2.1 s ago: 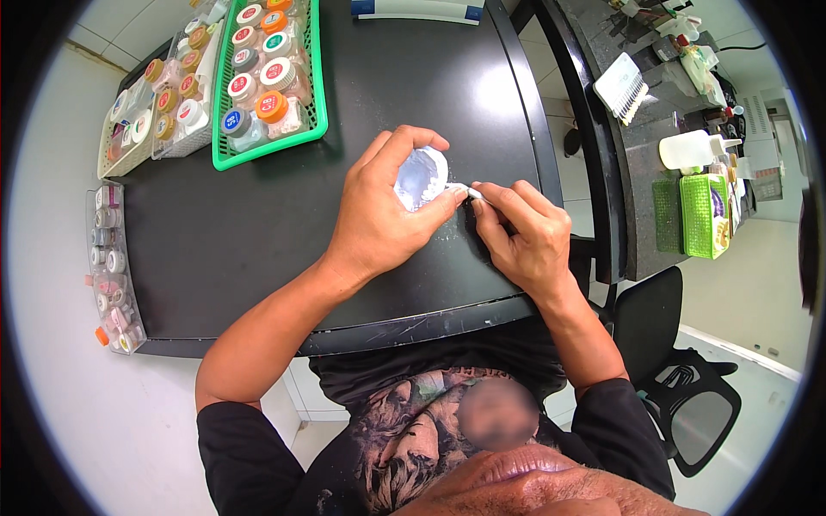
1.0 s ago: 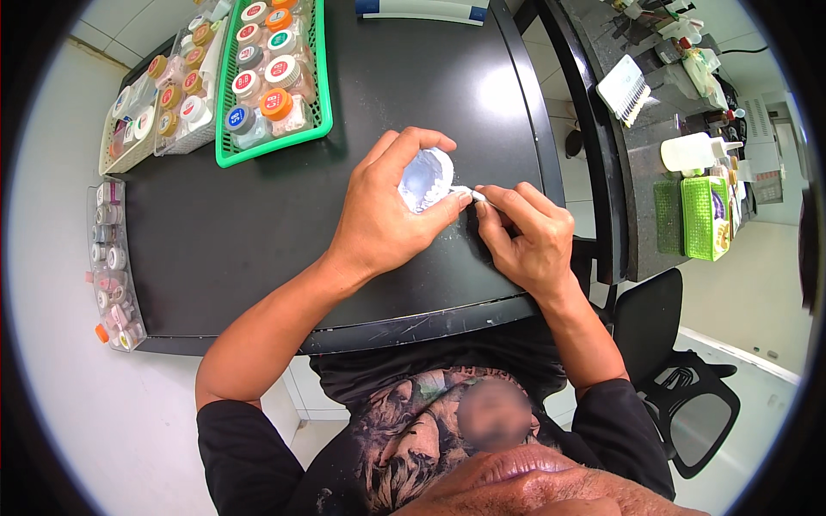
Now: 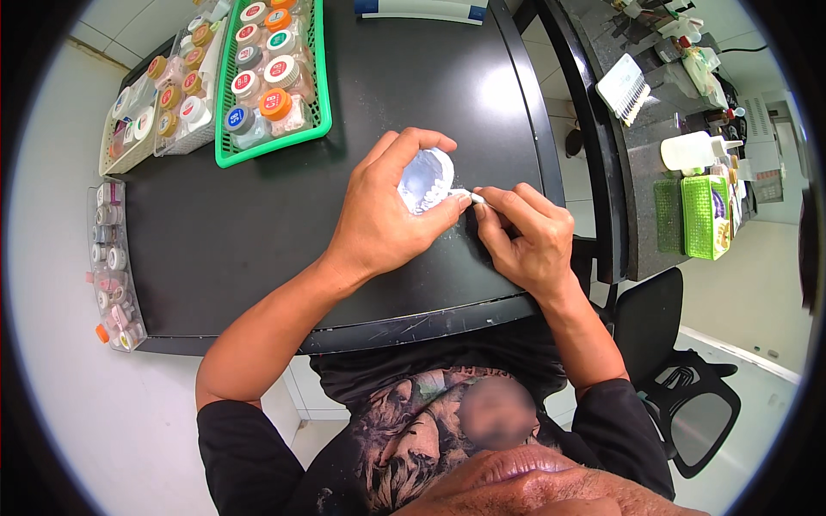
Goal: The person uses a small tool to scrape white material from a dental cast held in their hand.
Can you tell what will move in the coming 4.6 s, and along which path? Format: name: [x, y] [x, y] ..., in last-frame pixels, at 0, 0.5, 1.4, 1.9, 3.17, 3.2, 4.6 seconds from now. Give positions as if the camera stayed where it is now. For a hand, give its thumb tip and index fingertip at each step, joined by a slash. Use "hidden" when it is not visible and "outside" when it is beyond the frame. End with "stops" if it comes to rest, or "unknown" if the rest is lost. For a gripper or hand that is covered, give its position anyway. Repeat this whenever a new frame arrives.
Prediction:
pale blue dental cast: [425, 181] [424, 181] [426, 181] [426, 183] [420, 174] [418, 172] [389, 150]
metal scalpel: [484, 201] [485, 199] [488, 198] hidden [512, 192] [512, 186] [494, 122]
left hand: [460, 199]/[446, 150] [462, 199]/[447, 159] [464, 198]/[448, 159] [463, 199]/[449, 161] [445, 202]/[437, 127] [445, 201]/[434, 125] [426, 182]/[402, 102]

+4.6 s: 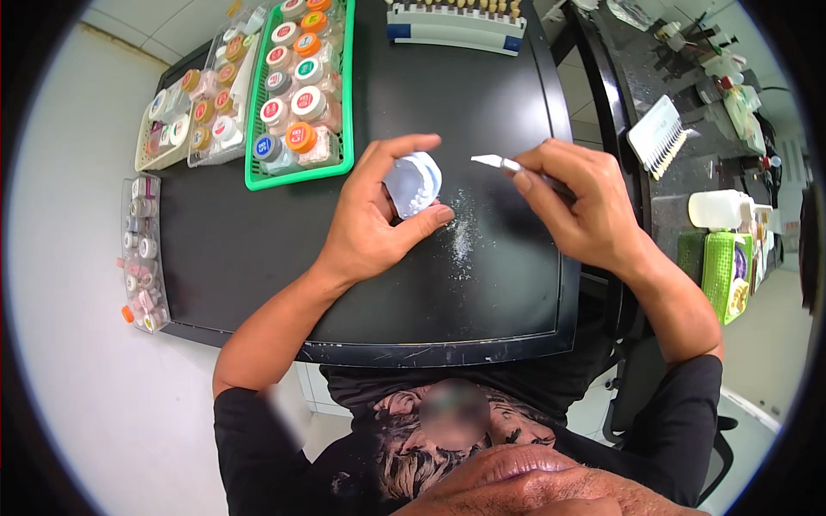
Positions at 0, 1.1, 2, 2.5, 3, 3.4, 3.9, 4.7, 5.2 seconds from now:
metal scalpel: [516, 168] [477, 212] [477, 210] stops
left hand: [446, 219]/[429, 136] [446, 213]/[433, 135] [449, 205]/[433, 139] [451, 203]/[434, 141] [451, 205]/[434, 141] [452, 203]/[435, 146] [455, 202]/[434, 151] stops
right hand: [518, 178]/[523, 172] [479, 225]/[501, 222] [478, 222]/[497, 217] [481, 218]/[501, 215] [480, 222]/[499, 218] [481, 219]/[502, 218] stops

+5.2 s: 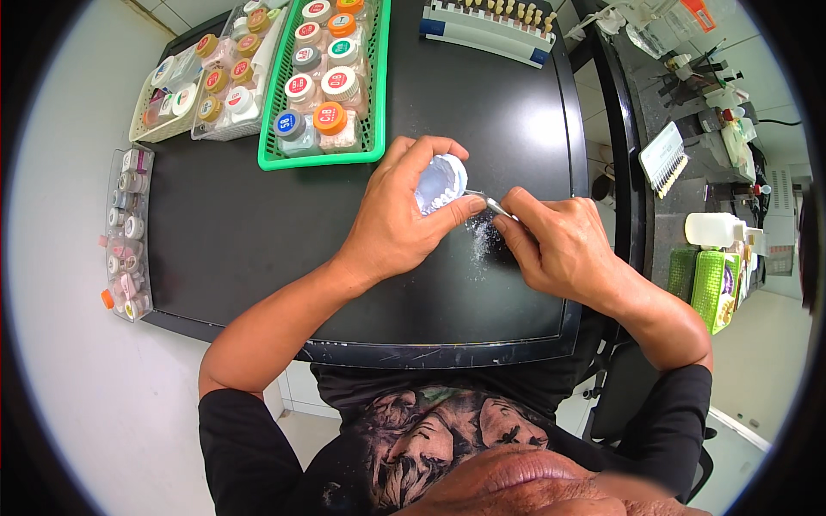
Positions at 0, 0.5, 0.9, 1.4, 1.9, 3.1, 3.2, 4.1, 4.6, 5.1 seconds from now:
pale blue dental cast: [439, 184] [442, 186] [442, 187] [442, 186] [444, 185] [441, 238] [442, 240] stops
metal scalpel: [498, 210] [497, 213] [498, 211] [500, 209] [507, 209] [505, 280] [500, 281] [491, 277] stops
left hand: [478, 205]/[460, 156] [476, 207]/[462, 155] [477, 207]/[462, 158] [479, 205]/[463, 158] [478, 209]/[467, 154] [451, 257]/[474, 209] [452, 259]/[470, 212] [468, 260]/[469, 208] [471, 260]/[468, 214] [475, 261]/[467, 215]
right hand: [500, 221]/[523, 225] [499, 225]/[520, 227] [500, 223]/[524, 227] [502, 221]/[525, 227] [509, 220]/[529, 218] [497, 283]/[505, 260] [494, 285]/[500, 262] stops

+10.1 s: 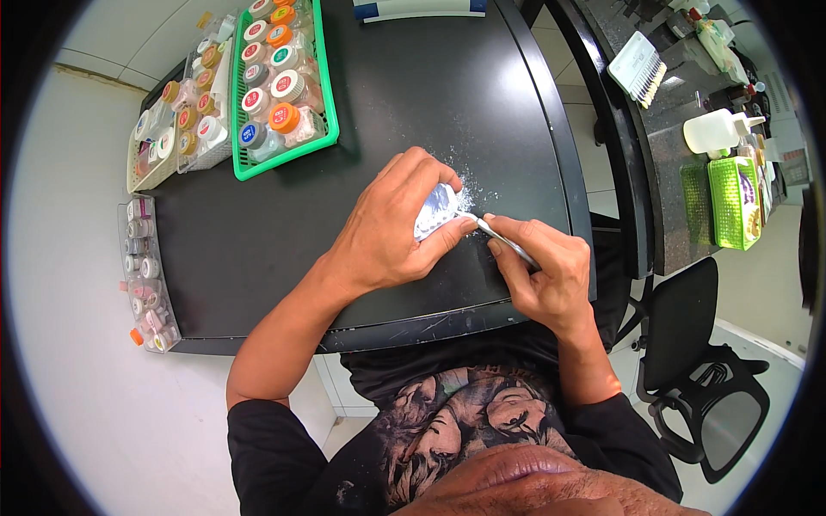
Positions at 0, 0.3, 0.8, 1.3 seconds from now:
left hand: [468, 225]/[451, 190] [469, 224]/[452, 189] [469, 223]/[452, 192] [472, 227]/[454, 171]

